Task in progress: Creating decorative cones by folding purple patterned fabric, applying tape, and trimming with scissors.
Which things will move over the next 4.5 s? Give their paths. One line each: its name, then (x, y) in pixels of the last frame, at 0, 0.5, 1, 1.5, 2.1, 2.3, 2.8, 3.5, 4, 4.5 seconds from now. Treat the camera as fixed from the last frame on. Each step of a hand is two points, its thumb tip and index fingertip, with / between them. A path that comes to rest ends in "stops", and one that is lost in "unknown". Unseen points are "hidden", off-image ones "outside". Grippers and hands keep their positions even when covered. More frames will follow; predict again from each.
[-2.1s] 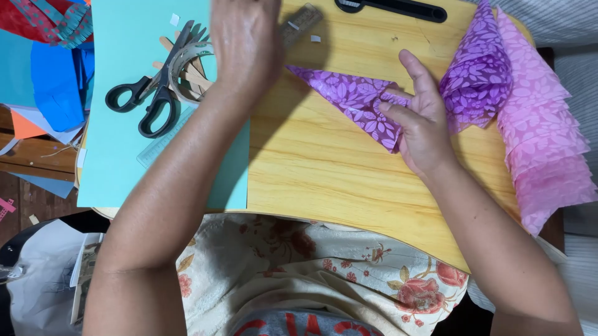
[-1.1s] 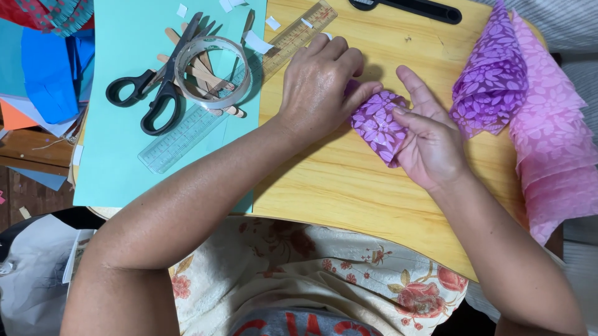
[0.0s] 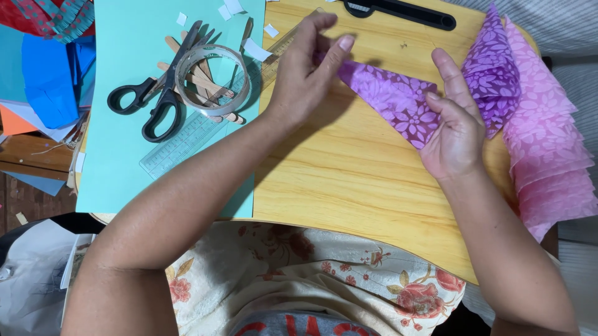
purple leaf-patterned cone: (391, 97) (390, 92) (395, 93) (392, 90) (389, 85) (392, 86) (391, 92) (393, 94) (389, 96) (384, 100)
left hand: (348, 44)/(339, 24) (354, 53)/(350, 53) (356, 56)/(353, 55) (349, 46)/(350, 44) (334, 21)/(330, 40) (340, 29)/(336, 40) (353, 54)/(346, 49) (344, 44)/(343, 46) (341, 45)/(340, 42) (299, 32)/(287, 32)
right hand: (433, 101)/(435, 53) (414, 97)/(461, 42) (420, 94)/(468, 42) (412, 101)/(457, 45) (417, 101)/(463, 40) (422, 100)/(463, 41) (419, 97)/(464, 47) (416, 104)/(456, 50) (408, 111)/(445, 59) (407, 114)/(430, 66)

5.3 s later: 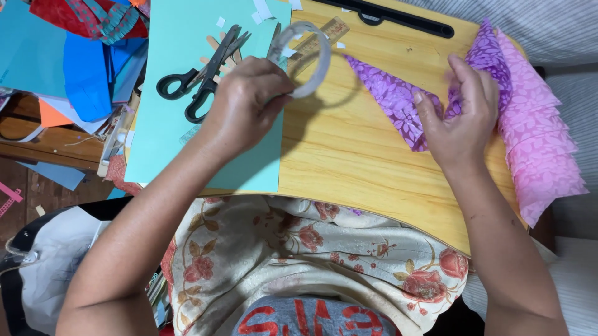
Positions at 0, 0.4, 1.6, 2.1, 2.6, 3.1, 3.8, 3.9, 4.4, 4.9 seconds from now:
purple leaf-patterned cone: (394, 98) (416, 101) stops
roll of white tape: (299, 60) (330, 106) (342, 102) (328, 95) (323, 93) (322, 94) stops
black-handled scissors: (207, 75) (207, 75) (207, 75) (215, 72) (216, 71) (213, 52) (267, 67) (268, 66) (265, 63) (263, 63)
left hand: (284, 98)/(290, 93) (304, 112)/(326, 112) (322, 78)/(325, 73) (204, 96)/(195, 71) (201, 88)/(187, 82) (200, 83)/(202, 53) (228, 83)/(253, 49) (232, 82)/(257, 50) (231, 71)/(254, 51) (235, 86)/(241, 41)
right hand: (423, 94)/(450, 60) (386, 104)/(380, 55) (353, 107)/(361, 72) (337, 96)/(333, 57) (331, 100)/(332, 55) (329, 104)/(329, 56) (324, 110)/(322, 60) (324, 109)/(323, 60) (323, 109)/(323, 59) (339, 107)/(343, 53)

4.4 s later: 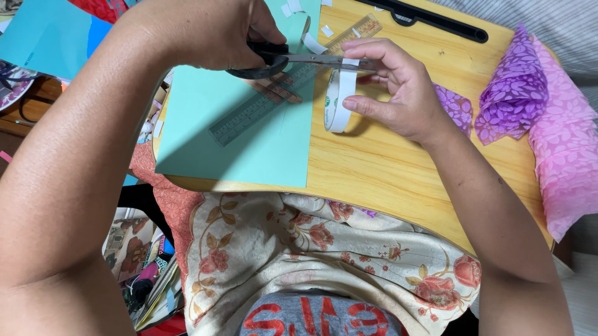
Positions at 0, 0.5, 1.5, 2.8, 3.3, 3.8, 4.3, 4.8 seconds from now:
purple leaf-patterned cone: (445, 105) (445, 105) (445, 105) (446, 111) (435, 115) (433, 119) (431, 120) (427, 120)
roll of white tape: (340, 98) (344, 97) (339, 74) stops
black-handled scissors: (292, 59) (289, 59) (255, 50) stops
small white tape piece: hidden hidden (381, 58) (422, 76) (416, 76) (424, 102) stops
left hand: (253, 66)/(277, 46) (256, 81)/(264, 37) (310, 53)/(314, 34) (410, 72)/(406, 72) (402, 78)/(398, 78) (415, 101)/(410, 103) stops
right hand: (345, 108)/(348, 58) (360, 108)/(370, 52) (389, 98)/(385, 59) (430, 133)/(431, 96) (431, 105)/(432, 99) (431, 110)/(428, 98) stops

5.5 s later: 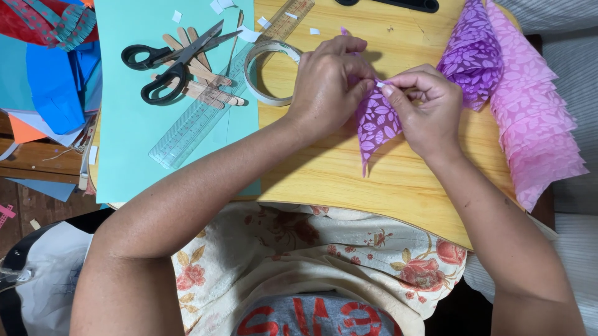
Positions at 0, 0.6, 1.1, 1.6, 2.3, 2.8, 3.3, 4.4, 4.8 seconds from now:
purple leaf-patterned cone: (375, 114) (386, 112) (388, 113) (388, 113) (390, 113) stops
small white tape piece: (380, 85) (392, 83) hidden hidden (391, 85) (393, 84) hidden hidden (390, 86)
left hand: (364, 85)/(365, 87) (386, 83)/(378, 82) (383, 91)/(388, 82) (384, 91)/(387, 85) (376, 86)/(374, 88) (380, 84)/(375, 86) (387, 85)/(378, 83) (390, 88)/(392, 75) (389, 88)/(387, 78)
right hand: (386, 91)/(389, 87) (398, 90)/(397, 89) (400, 93)/(400, 91) (397, 92)/(399, 92) (399, 90)/(401, 89) (396, 91)/(397, 88) stops

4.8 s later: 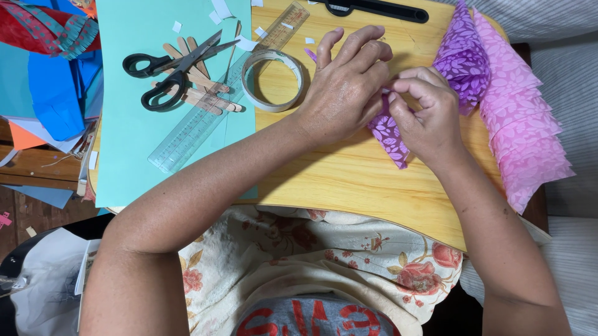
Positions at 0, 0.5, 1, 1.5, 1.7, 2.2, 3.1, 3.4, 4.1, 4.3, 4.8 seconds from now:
purple leaf-patterned cone: (385, 121) (385, 121) (384, 121) (385, 119) (385, 119) (386, 119) (389, 116) (385, 117) (386, 107) (385, 110) (381, 114)
small white tape piece: (385, 91) (386, 90) (383, 91) (384, 91) (385, 90) (387, 89) (391, 86) (392, 89) (396, 84) (392, 86) (390, 91)
left hand: (384, 92)/(382, 83) (375, 91)/(372, 90) (375, 94)/(373, 90) (373, 92)/(372, 89) (375, 92)/(370, 90) (380, 89)/(380, 84) (379, 83)/(378, 83) (382, 84)/(380, 83) (378, 91)/(377, 88) (378, 91)/(378, 92) (382, 94)/(376, 94)

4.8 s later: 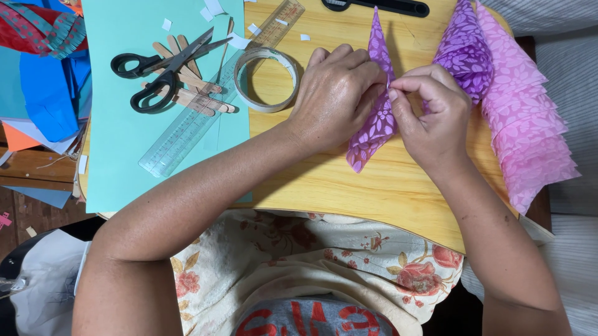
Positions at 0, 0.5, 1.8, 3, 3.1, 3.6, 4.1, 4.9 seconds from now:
purple leaf-patterned cone: (379, 110) (378, 113) (377, 115) (365, 118) (365, 119) (359, 124) (363, 121) (372, 81)
left hand: (380, 89)/(375, 90) (379, 90)/(374, 89) (378, 92)/(371, 92) (237, 16)/(240, 19) (234, 19)/(236, 21) (246, 26)/(250, 5) (314, 80)/(336, 52) (331, 73)/(352, 34)
right hand: (393, 93)/(394, 90) (392, 94)/(392, 92) (390, 95)/(390, 93) (382, 110)/(375, 101) (382, 112)/(371, 100) (404, 104)/(391, 83) (372, 199)/(371, 167) (398, 87)/(386, 75)

